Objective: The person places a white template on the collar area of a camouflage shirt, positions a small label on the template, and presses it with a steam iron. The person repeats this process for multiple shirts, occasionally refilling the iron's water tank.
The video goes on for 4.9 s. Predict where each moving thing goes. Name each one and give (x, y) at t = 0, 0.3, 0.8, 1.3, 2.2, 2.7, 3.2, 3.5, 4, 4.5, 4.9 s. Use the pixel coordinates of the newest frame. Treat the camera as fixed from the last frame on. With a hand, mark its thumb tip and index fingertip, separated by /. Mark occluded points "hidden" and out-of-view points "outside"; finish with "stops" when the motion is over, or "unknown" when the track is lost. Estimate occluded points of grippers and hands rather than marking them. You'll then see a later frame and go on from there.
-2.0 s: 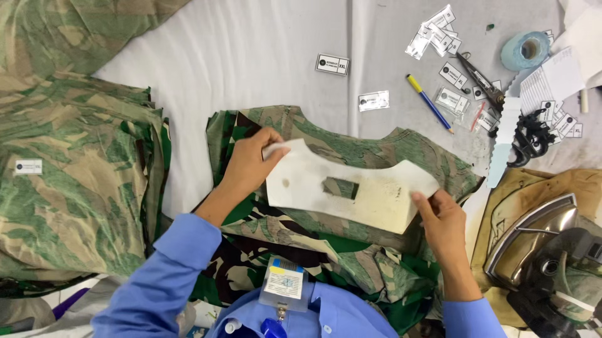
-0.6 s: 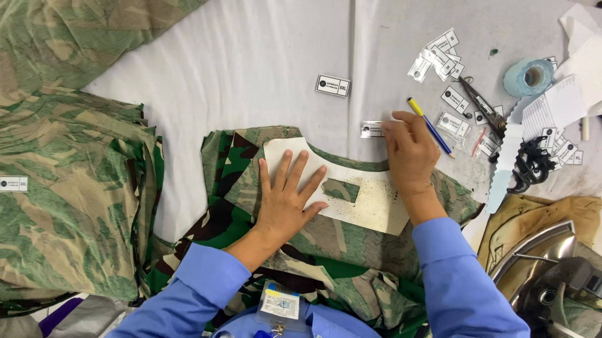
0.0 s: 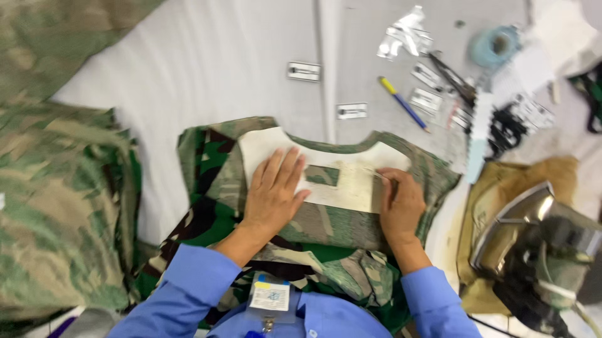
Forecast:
white collar template with window: (325, 176) (327, 175) (325, 176) (325, 174) (318, 172) (324, 179) (299, 101) (299, 101) (299, 101) (305, 97) (297, 100)
steam iron: (531, 246) (531, 246) (531, 246) (523, 242) (378, 203) (517, 244) stops
small XXL size label: (371, 173) (373, 173) (324, 176) (324, 175) (322, 178) (320, 180) (320, 180) (320, 180) hidden hidden hidden
camouflage shirt panel: (325, 268) (325, 268) (325, 268) (325, 268) (325, 268) (325, 268) (350, 262) (342, 240) (323, 199) (318, 193) (310, 218)
left hand: (310, 191)/(304, 161) (311, 191)/(305, 159) (308, 194)/(311, 167) (300, 190)/(310, 166) (293, 182)/(287, 155) (247, 147)/(247, 146) (254, 254)/(255, 240) (236, 197)/(237, 191) (282, 173)/(288, 151) (237, 100)/(204, 79) (212, 91)/(200, 89)
right hand: (385, 176)/(384, 177) (382, 173)/(383, 173) (371, 174)/(390, 156) (566, 234)/(569, 230) (355, 224)/(360, 194) (563, 237)/(561, 254) (464, 232)/(457, 238) (469, 210)/(475, 202) (427, 171)/(417, 150) (387, 149)/(390, 149) (401, 166)/(407, 157)

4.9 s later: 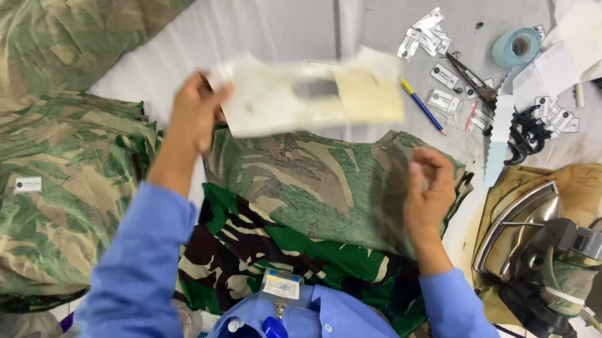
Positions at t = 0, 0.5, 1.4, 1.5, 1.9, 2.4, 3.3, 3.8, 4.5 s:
white collar template with window: (314, 96) (336, 174) (331, 170) (330, 171) (329, 170) (330, 172) stops
small XXL size label: hidden hidden (368, 104) (367, 106) (367, 106) (392, 115) (381, 169) (342, 172) (332, 171)
left hand: (234, 85)/(223, 82) (270, 148)/(260, 138) (320, 183)/(313, 151) (321, 182)/(314, 151) (319, 182)/(312, 151) (319, 183)/(313, 152) (320, 182)/(315, 153) (318, 181)/(314, 152) (308, 186)/(319, 164)
right hand: (416, 163)/(423, 154) (406, 161)/(411, 170) (373, 110)/(381, 98) (373, 107)/(380, 95) (383, 106)/(380, 100) (389, 114)/(392, 112) (390, 179)/(392, 184) (358, 173)/(362, 171) (599, 244)/(598, 249)

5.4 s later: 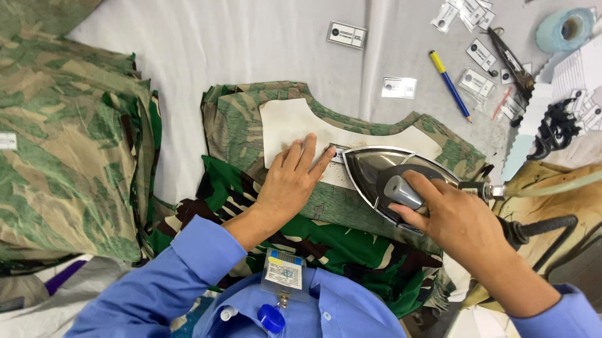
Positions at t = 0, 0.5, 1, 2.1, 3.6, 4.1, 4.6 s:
white collar template with window: (340, 144) (349, 152) (348, 159) (326, 93) (334, 123) (345, 158) (343, 156)
steam iron: (409, 188) (412, 205) (553, 253) (556, 258) stops
left hand: (313, 165)/(333, 147) (300, 145)/(289, 114) (268, 118)/(268, 117) (256, 112)/(262, 111) (240, 122)/(234, 111) (280, 110)/(274, 103) (327, 169)/(327, 135)
right hand: (396, 212)/(409, 177) (406, 220)/(420, 192) (587, 254)/(584, 251) (464, 176)/(464, 175) (457, 182)/(420, 156) (420, 155)/(427, 164) (414, 157)/(436, 157)

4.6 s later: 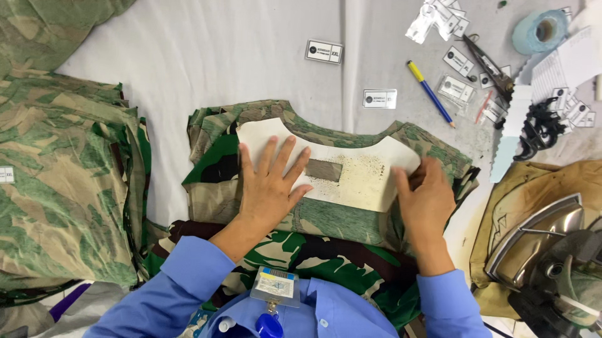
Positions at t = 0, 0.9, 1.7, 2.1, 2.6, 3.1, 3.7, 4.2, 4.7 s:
steam iron: (550, 255) (550, 255) (550, 255) (550, 255) (550, 255) (552, 255) (391, 201) (380, 210) (555, 250)
small XXL size label: hidden (379, 99) (425, 118) (352, 174) (324, 172) stops
left hand: (312, 184)/(309, 151) (311, 183)/(307, 149) (312, 184)/(310, 150) (311, 183)/(307, 151) (304, 187)/(311, 163) (301, 187)/(315, 163) (291, 189)/(312, 165) (277, 162)/(262, 135) (248, 148)/(248, 146)
right hand: (399, 167)/(420, 165) (387, 100)/(397, 86) (440, 118)/(440, 124) (365, 180)/(367, 180) (398, 187)/(419, 167) outside/(582, 248) (377, 230)/(384, 189) (358, 226)/(369, 201) outside/(600, 276)

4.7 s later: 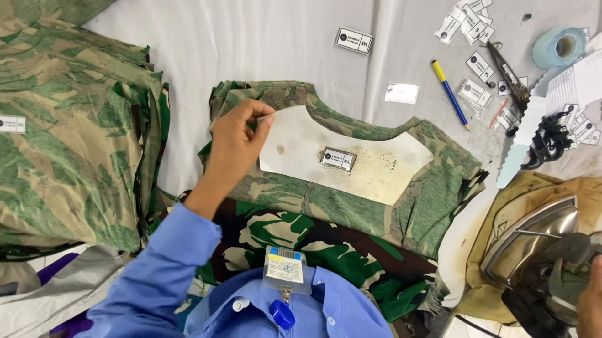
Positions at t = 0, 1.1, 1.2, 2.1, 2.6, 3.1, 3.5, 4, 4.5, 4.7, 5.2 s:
white collar template with window: (341, 160) (318, 19) (318, 19) (318, 19) (318, 19) (347, 169) (348, 160) stops
small XXL size label: (402, 93) (402, 93) (402, 93) (402, 93) (402, 93) (402, 93) (402, 93) (402, 93) (402, 93) (401, 88) (401, 148)
camouflage shirt panel: hidden (330, 216) (331, 213) (355, 163) (343, 161) (354, 195) stops
left hand: (270, 119)/(270, 117) (278, 209)/(264, 163) (273, 207)/(263, 179) (307, 148)/(312, 122) (249, 44)/(216, 26) (276, 132)/(265, 125) (289, 110)/(283, 101) (332, 168)/(340, 135) (329, 168)/(337, 134) (328, 171)/(338, 135) (325, 173)/(333, 134)
right hand: (591, 258)/(585, 285) (392, 249)/(405, 229) (381, 251)/(395, 234) (411, 167)/(410, 146) (415, 168)/(436, 146) (461, 177)/(433, 161) (416, 154)/(426, 164) (414, 150)/(424, 151) (435, 108)/(436, 109) (408, 94)/(419, 85) (416, 152)/(417, 154)

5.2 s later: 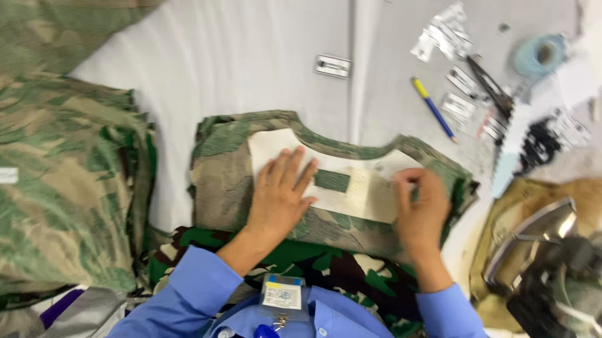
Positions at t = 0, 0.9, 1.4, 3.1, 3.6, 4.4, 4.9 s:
white collar template with window: (333, 180) (335, 181) (334, 180) (336, 187) (292, 54) stops
steam iron: (546, 263) (546, 263) (546, 262) hidden (558, 284) stops
small XXL size label: (386, 171) (331, 181) (331, 182) (332, 187) stops
camouflage shirt panel: hidden hidden hidden hidden (316, 270) (334, 243) (384, 246)
left hand: (313, 201)/(317, 163) (313, 198)/(316, 171) (308, 197)/(319, 175) (259, 155)/(259, 153) (221, 247)/(223, 241) (268, 230)/(246, 202) (259, 200)/(266, 189)
right hand: (401, 175)/(402, 177) (410, 200)/(434, 190) (600, 261)/(594, 258) unknown

